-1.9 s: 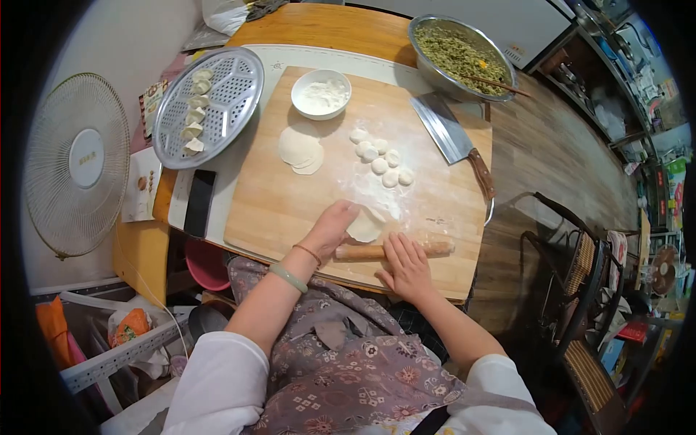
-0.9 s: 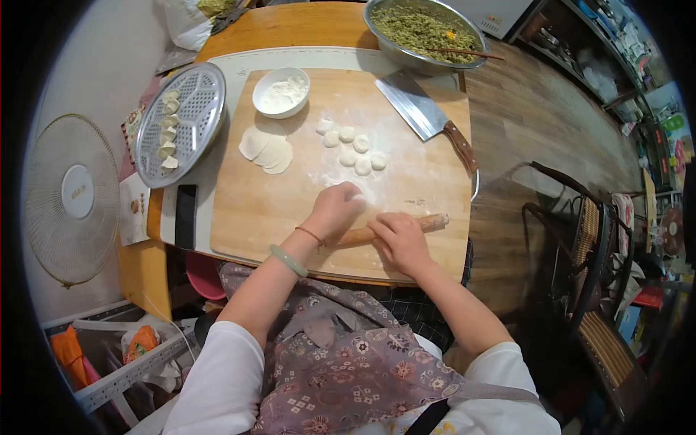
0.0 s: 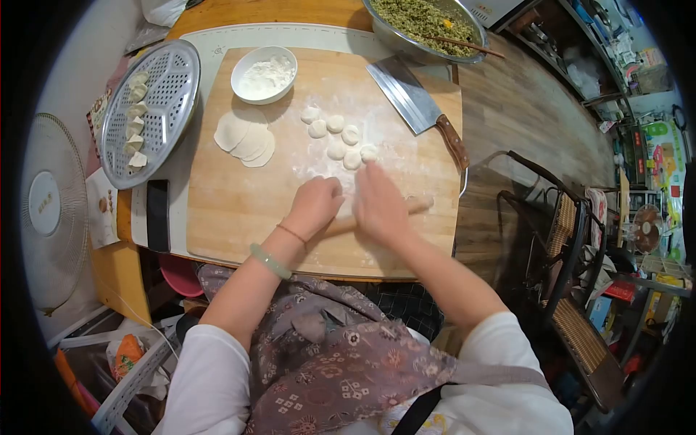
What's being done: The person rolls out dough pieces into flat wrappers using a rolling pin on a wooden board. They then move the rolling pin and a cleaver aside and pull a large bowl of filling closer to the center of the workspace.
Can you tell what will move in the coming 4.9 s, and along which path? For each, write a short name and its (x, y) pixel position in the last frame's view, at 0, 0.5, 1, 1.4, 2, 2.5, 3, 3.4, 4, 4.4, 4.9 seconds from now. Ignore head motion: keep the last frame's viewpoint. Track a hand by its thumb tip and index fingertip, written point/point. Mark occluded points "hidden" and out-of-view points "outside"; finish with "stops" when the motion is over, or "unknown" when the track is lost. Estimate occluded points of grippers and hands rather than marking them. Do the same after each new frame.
wooden rolling pin: (372, 217) (370, 219) (364, 196) (362, 198) (359, 224) (360, 223) (357, 199) (356, 198) (348, 217) (349, 218) (369, 198)
piece of white dough: (346, 206) (343, 210) (341, 206) (339, 202) (335, 206) (332, 206) (327, 202) (325, 206) (326, 198) (328, 198) (342, 208)
left hand: (339, 197)/(334, 195) (334, 200)/(330, 200) (332, 194)/(326, 192) (330, 192)/(325, 188) (328, 191)/(323, 189) (320, 194)/(316, 195) (318, 187)/(314, 184) (317, 189)/(313, 184) (316, 185)/(312, 182) (319, 188)/(314, 186) (336, 186)/(332, 184)
right hand: (360, 190)/(364, 162) (355, 195)/(356, 167) (346, 175)/(354, 143) (341, 182)/(352, 147) (344, 221)/(353, 182) (344, 230)/(348, 192) (337, 204)/(345, 166) (334, 203)/(342, 166) (338, 222)/(347, 187) (345, 224)/(351, 190) (354, 172)/(367, 139)

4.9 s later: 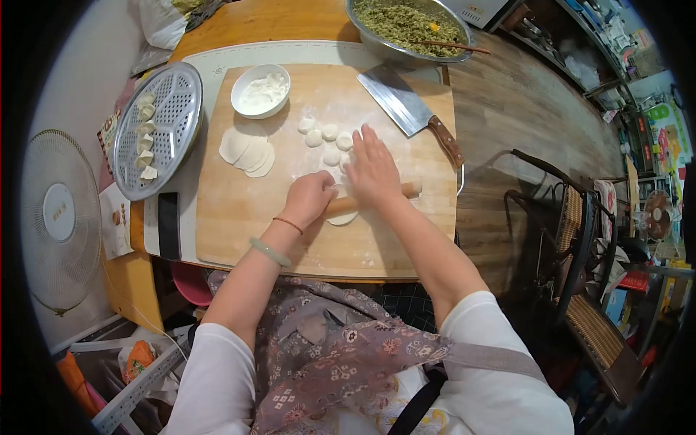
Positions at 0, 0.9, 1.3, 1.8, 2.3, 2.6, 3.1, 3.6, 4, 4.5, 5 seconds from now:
wooden rolling pin: (364, 200) (357, 216) (353, 217) (357, 234) (361, 234) (380, 230) (376, 229) (368, 208) (366, 209) (362, 193) (362, 211)
piece of white dough: (341, 212) (338, 203) (337, 204) (242, 147) (233, 147) stops
piece of white dough: (313, 138) (313, 138) (313, 138) (313, 138) (307, 178) (346, 197) (352, 212) (343, 204) stops
left hand: (333, 191)/(329, 189) (323, 195)/(319, 190) (321, 198)/(318, 194) (243, 152)/(231, 139) (310, 181)/(308, 166) (351, 200)/(344, 194) (347, 206)/(338, 204) (337, 201)/(332, 199) (335, 202)/(330, 199) (333, 193)/(328, 191) (331, 192)/(327, 191)
right hand: (348, 176)/(358, 144) (344, 213)/(355, 176) (340, 218)/(349, 182) (350, 248)/(350, 219) (355, 244)/(347, 226) (375, 236)/(371, 217) (363, 214)/(367, 183) (350, 189)/(356, 156) (349, 194)/(354, 160) (342, 170)/(355, 134) (343, 206)/(352, 166)

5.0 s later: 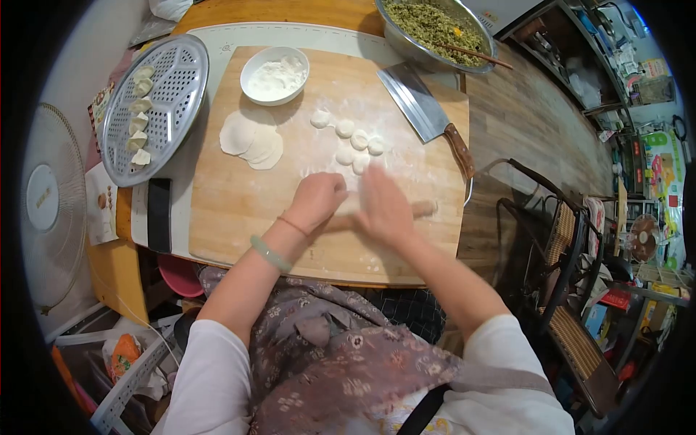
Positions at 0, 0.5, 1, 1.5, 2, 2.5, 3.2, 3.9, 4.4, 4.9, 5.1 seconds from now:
wooden rolling pin: (374, 216) (372, 236) (369, 211) (368, 197) (362, 220) (363, 235) (359, 211) (358, 203) (357, 239) (365, 238) (388, 235)
piece of white dough: (348, 204) (347, 213) (342, 204) (339, 202) (337, 203) (337, 204) (333, 199) (326, 202) (249, 143) (239, 135) (239, 135)
piece of white dough: (345, 154) (345, 154) (345, 154) (345, 154) (345, 154) (345, 154) (345, 154) (345, 154) (345, 154) (333, 176) (361, 199)
left hand: (343, 193)/(337, 192) (337, 200)/(330, 200) (334, 196)/(330, 192) (336, 187)/(330, 183) (333, 190)/(326, 185) (326, 195)/(320, 195) (323, 187)/(320, 184) (318, 197)/(312, 195) (245, 147)/(245, 134) (339, 183)/(336, 169) (364, 204)/(360, 195)
right hand: (354, 210)/(368, 169) (354, 239)/(361, 201) (347, 214)/(356, 176) (345, 188)/(359, 150) (347, 224)/(355, 187) (350, 250)/(353, 211) (341, 209)/(353, 171) (336, 207)/(344, 172) (356, 258)/(354, 233) (364, 249)/(357, 232) (384, 243)/(379, 226)

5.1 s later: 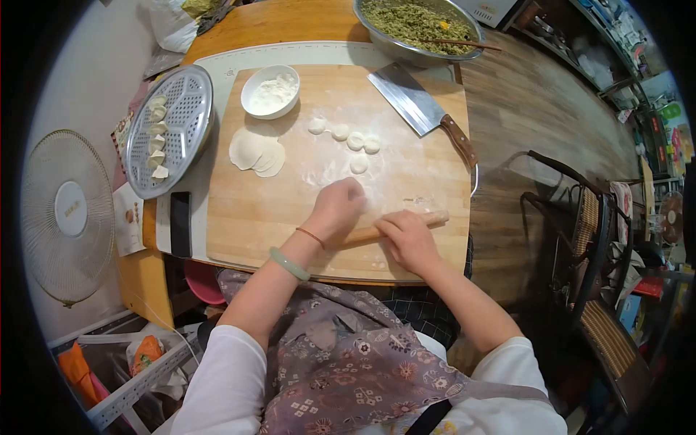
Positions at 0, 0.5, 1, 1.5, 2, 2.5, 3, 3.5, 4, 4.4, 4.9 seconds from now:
wooden rolling pin: (387, 229) (384, 228) (379, 218) (371, 194) (367, 200) (368, 226) (366, 226) (360, 202) (357, 200) (355, 199) (355, 225)
piece of white dough: (360, 197) (361, 215) (352, 213) (350, 204) (346, 206) (342, 212) (341, 214) (333, 212) stops
left hand: (363, 201)/(359, 193) (354, 206)/(348, 204) (344, 209)/(341, 208) (342, 197)/(337, 198) (339, 198)/(335, 194) (333, 201)/(328, 198) (325, 207)/(322, 205) (325, 201)/(321, 200) (322, 192)/(318, 190) (322, 193)/(317, 188) (321, 198)/(318, 194)
right hand: (384, 237)/(377, 221) (371, 206)/(373, 176) (362, 211)/(363, 179) (344, 179)/(354, 145) (343, 189)/(355, 152) (352, 229)/(356, 193) (352, 236)/(352, 202) (338, 199)/(340, 165) (336, 196)/(343, 161) (334, 199)/(339, 166) (341, 229)/(343, 195)

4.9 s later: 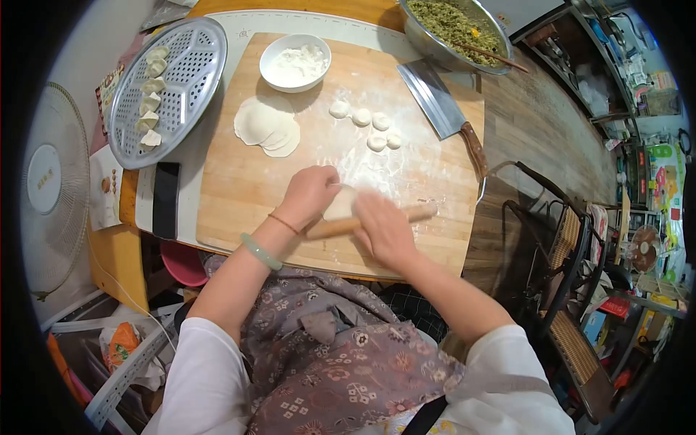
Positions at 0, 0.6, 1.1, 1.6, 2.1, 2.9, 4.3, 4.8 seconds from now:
wooden rolling pin: (372, 221) (369, 203) (367, 194) (391, 209) (389, 198) (385, 207) (405, 217) (395, 196)
piece of white dough: (341, 204) (340, 193) (333, 196) (360, 196) (357, 199) (351, 190) (260, 126) (260, 126)
piece of white dough: (339, 109) (339, 109) (339, 109) (339, 109) (339, 109) (339, 109) (377, 208) (370, 207)
left hand: (337, 188)/(333, 183) (332, 188)/(328, 184) (332, 184)/(328, 180) (356, 194)/(352, 189) (353, 189)/(349, 186) (347, 193)/(342, 190) (377, 199)/(373, 195) (363, 193)/(358, 190)
right hand: (356, 224)/(362, 188) (347, 205)/(354, 168) (343, 198)/(352, 164) (375, 188)/(391, 155) (370, 180)/(388, 146) (362, 209)/(376, 171) (390, 197)/(398, 169) (380, 166)/(392, 137)

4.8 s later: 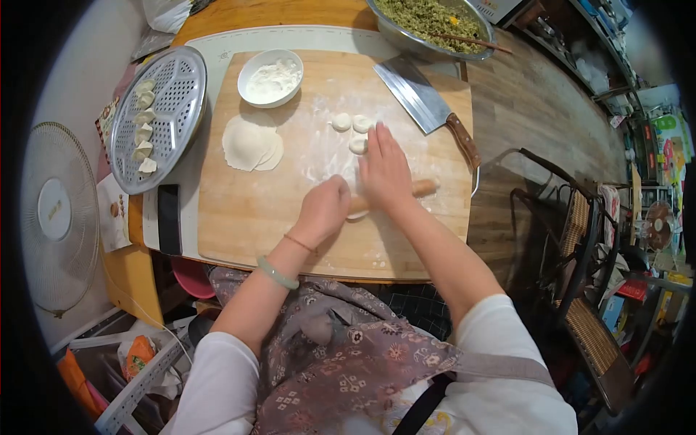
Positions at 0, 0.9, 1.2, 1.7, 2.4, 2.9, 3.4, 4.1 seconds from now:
wooden rolling pin: (381, 197) (375, 193) (370, 202) (370, 195) (368, 210) (365, 197) (363, 215) (359, 194)
piece of white dough: (357, 210) (348, 208) (343, 202) (344, 205) (338, 203) (336, 206) (334, 203) (331, 204)
left hand: (349, 197)/(344, 194) (339, 188)/(335, 187) (339, 199)/(334, 198) (340, 192)/(333, 191) (331, 200)/(327, 198) (330, 193)/(325, 190) (327, 189)/(322, 187) (322, 185)/(317, 181)
right hand: (363, 169)/(372, 138) (350, 167)/(365, 132) (349, 180)/(359, 144) (347, 176)/(362, 140) (346, 205)/(353, 166) (339, 192)/(348, 154) (345, 216)/(350, 178) (337, 187)/(346, 149)

